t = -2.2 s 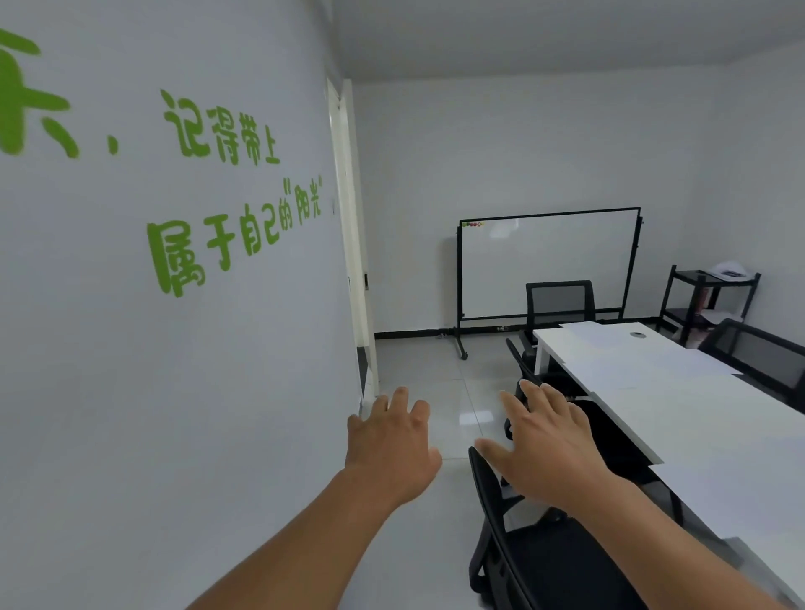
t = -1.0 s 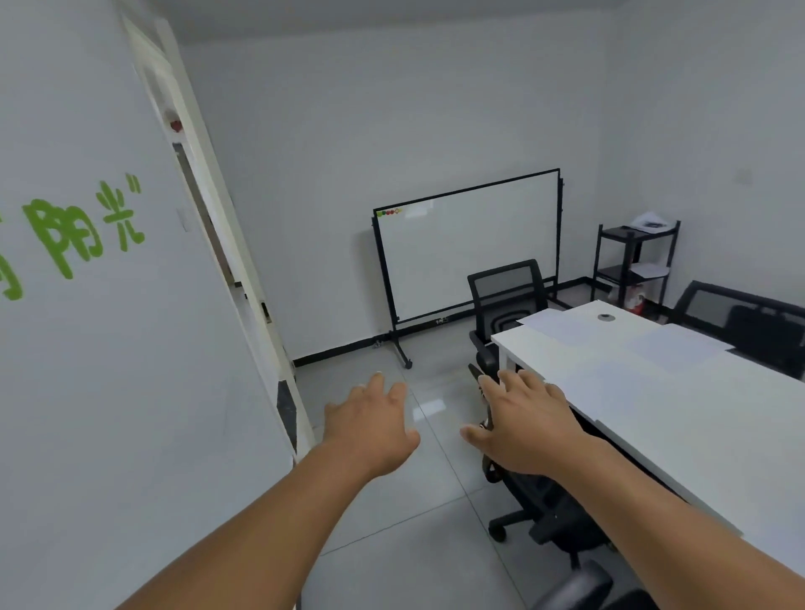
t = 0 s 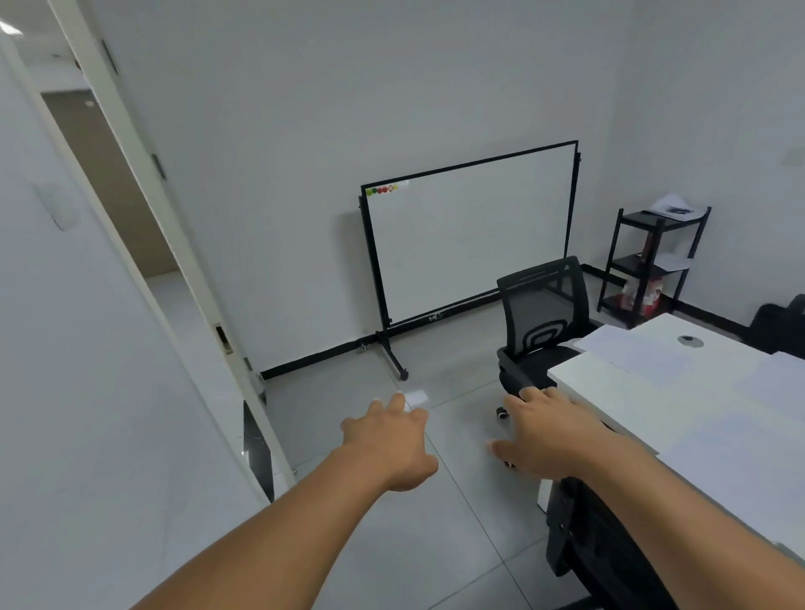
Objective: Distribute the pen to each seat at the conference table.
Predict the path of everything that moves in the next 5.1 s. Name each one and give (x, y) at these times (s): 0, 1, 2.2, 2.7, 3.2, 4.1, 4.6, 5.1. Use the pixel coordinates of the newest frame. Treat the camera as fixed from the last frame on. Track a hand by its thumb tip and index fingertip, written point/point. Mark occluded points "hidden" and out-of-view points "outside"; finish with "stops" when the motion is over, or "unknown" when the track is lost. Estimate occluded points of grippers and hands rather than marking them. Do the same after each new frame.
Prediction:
left hand: (431, 457)/(423, 414) (387, 252)/(386, 243) (462, 201)/(470, 187) (499, 186)/(511, 174) (553, 172)/(565, 162) (650, 168)/(666, 158) (701, 165)/(713, 157) (703, 169)/(706, 163)
right hand: (485, 438)/(506, 410) (403, 243)/(422, 235) (471, 196)/(488, 186) (506, 180)/(524, 171) (558, 165)/(576, 159) (654, 162)/(677, 156) (713, 160)/(731, 154) (715, 162)/(726, 157)

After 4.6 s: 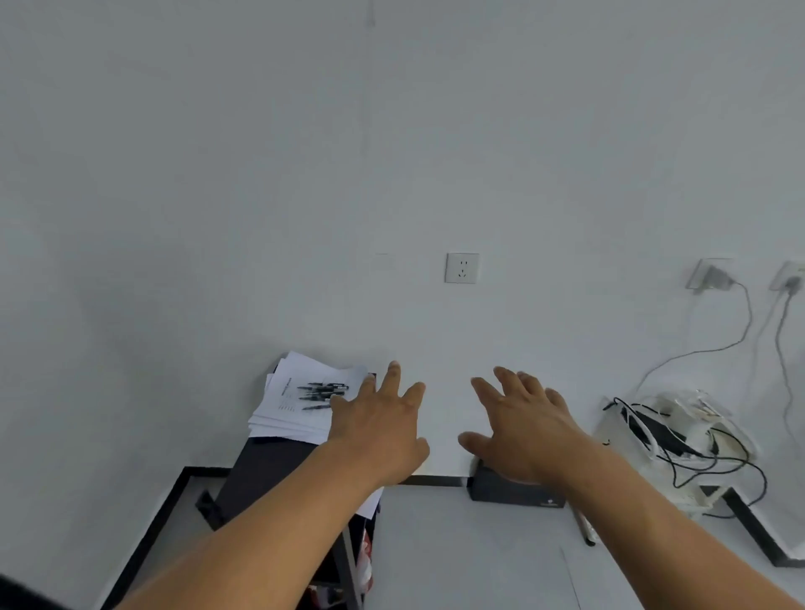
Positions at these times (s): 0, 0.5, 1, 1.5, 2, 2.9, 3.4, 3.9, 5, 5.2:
bunch of black pens: (323, 394) (323, 394) (323, 394) (323, 394) (323, 394) (306, 402) (306, 394) (267, 352) (235, 420) (311, 488)
left hand: (422, 434)/(420, 376) (370, 359)/(358, 328) (314, 367)/(292, 348) (324, 397)/(297, 391) (330, 411)/(304, 412) (331, 428)/(309, 425) (324, 425)/(307, 429) (288, 416)/(264, 426) (277, 527)/(238, 594) (388, 605)/outside
right hand: (460, 428)/(475, 372) (394, 343)/(395, 312) (325, 346)/(315, 324) (326, 380)/(315, 371) (314, 400)/(308, 377) (310, 410)/(301, 390) (306, 398)/(306, 389) (252, 355)/(262, 355) (230, 445)/(242, 440) (317, 520)/(325, 509)

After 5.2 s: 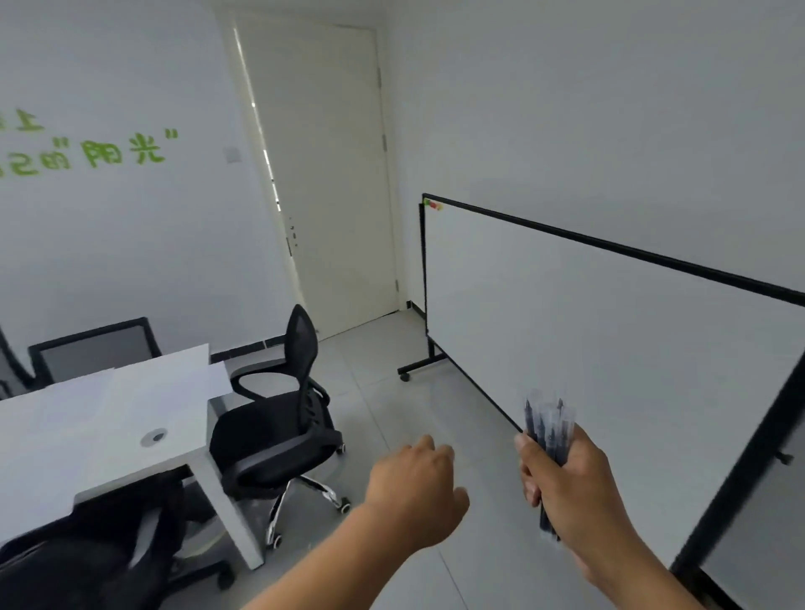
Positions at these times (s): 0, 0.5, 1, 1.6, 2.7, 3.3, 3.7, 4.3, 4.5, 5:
bunch of black pens: (548, 455) (335, 396) (301, 323) (347, 261) (232, 219) (175, 238) (160, 275) (166, 331) (167, 341) (171, 356)
left hand: (463, 485)/(445, 461) (291, 466)/(283, 451) (281, 377)/(276, 367) (319, 308)/(308, 306) (222, 255)/(211, 257) (174, 281)/(158, 289) (169, 315)/(153, 325) (140, 342)/(146, 344) (135, 345)/(144, 347) (143, 362)/(151, 365)
right hand: (522, 437)/(530, 459) (314, 399)/(319, 410) (285, 323)/(289, 331) (334, 259)/(337, 264) (221, 219)/(225, 223) (164, 238)/(169, 241) (152, 277)/(156, 279) (160, 335)/(163, 337) (162, 345)/(161, 346) (166, 362)/(162, 363)

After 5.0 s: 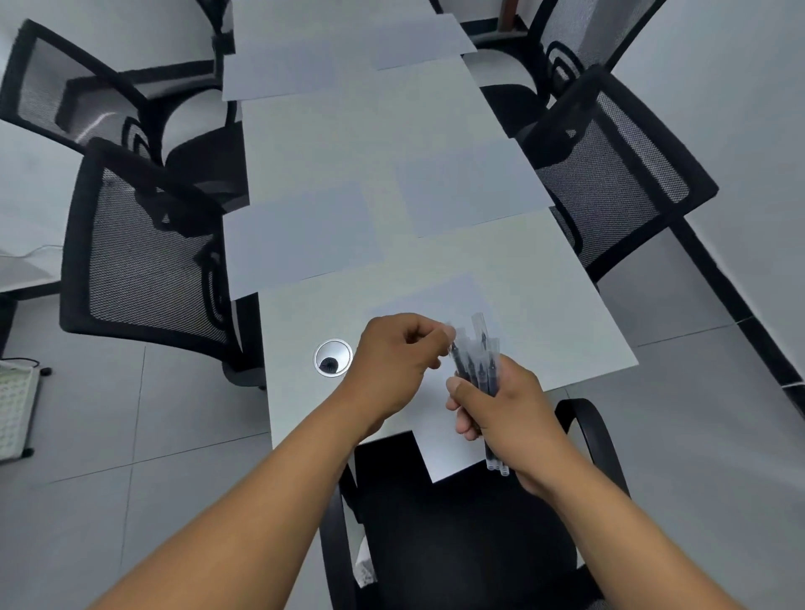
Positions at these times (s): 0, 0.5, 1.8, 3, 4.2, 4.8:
bunch of black pens: (482, 381) (515, 389) (511, 394) hidden hidden hidden
left hand: (444, 327)/(445, 345) (411, 331)/(411, 352) (410, 330)/(411, 349) unknown
right hand: (456, 378)/(453, 367) (491, 384)/(490, 387) (488, 389)/(488, 389) unknown

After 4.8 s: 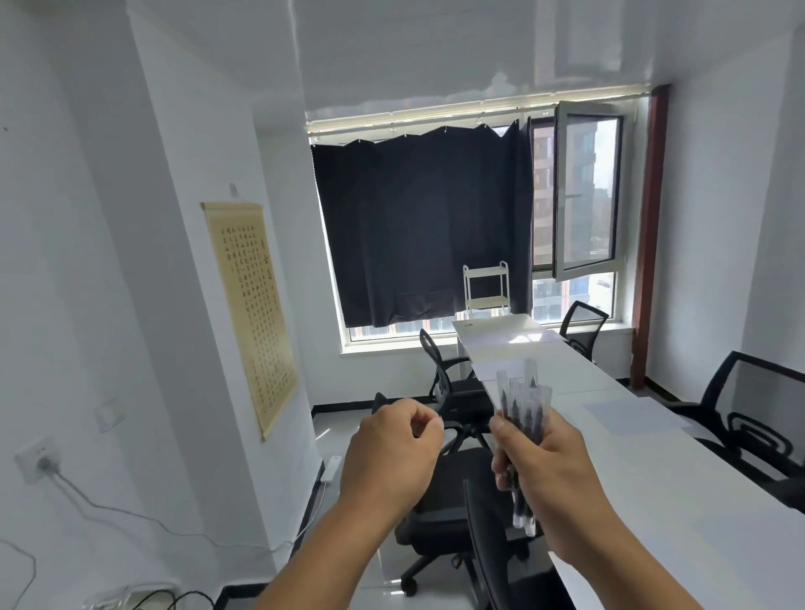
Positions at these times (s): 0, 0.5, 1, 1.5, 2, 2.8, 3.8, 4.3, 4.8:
bunch of black pens: (523, 431) (510, 354) (497, 342) (523, 354) (595, 389) (626, 495) (631, 553) (633, 568) (631, 560)
black pen with clear cap: hidden hidden hidden hidden hidden (620, 472) (606, 552) (609, 561) (606, 551)
left hand: (435, 412)/(440, 421) (454, 337)/(459, 345) (463, 325)/(466, 330) (499, 331)/(498, 336) (575, 358)/(572, 365) (636, 463)/(632, 467) (634, 545)/(622, 535) (633, 556)/(625, 535) (636, 547)/(622, 530)
right hand: (496, 419)/(495, 430) (493, 345)/(492, 350) (488, 331)/(487, 335) (517, 344)/(517, 347) (588, 378)/(591, 379) (623, 476)/(623, 487) (625, 537)/(625, 548) (627, 551)/(628, 562) (630, 546)/(627, 555)

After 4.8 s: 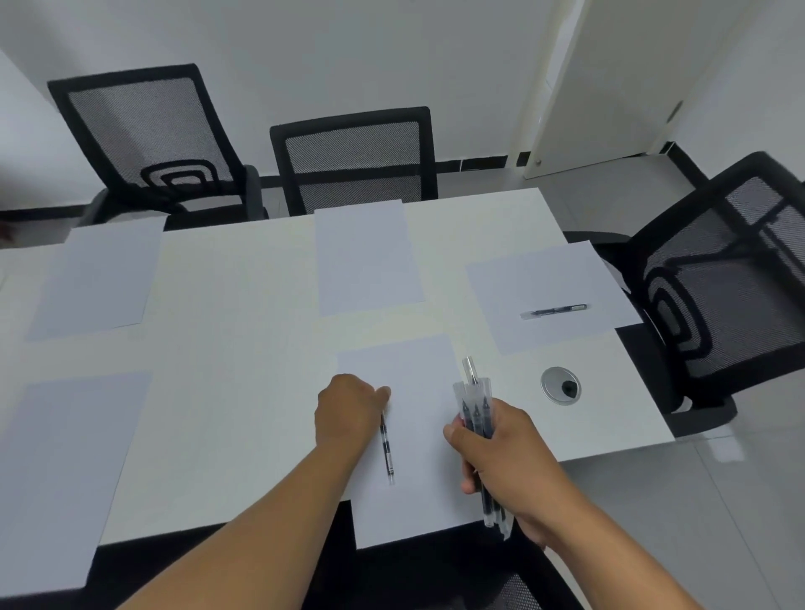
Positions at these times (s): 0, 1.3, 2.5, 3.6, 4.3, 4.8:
bunch of black pens: (481, 438) hidden hidden outside outside outside
black pen with clear cap: (386, 445) hidden (368, 440) stops

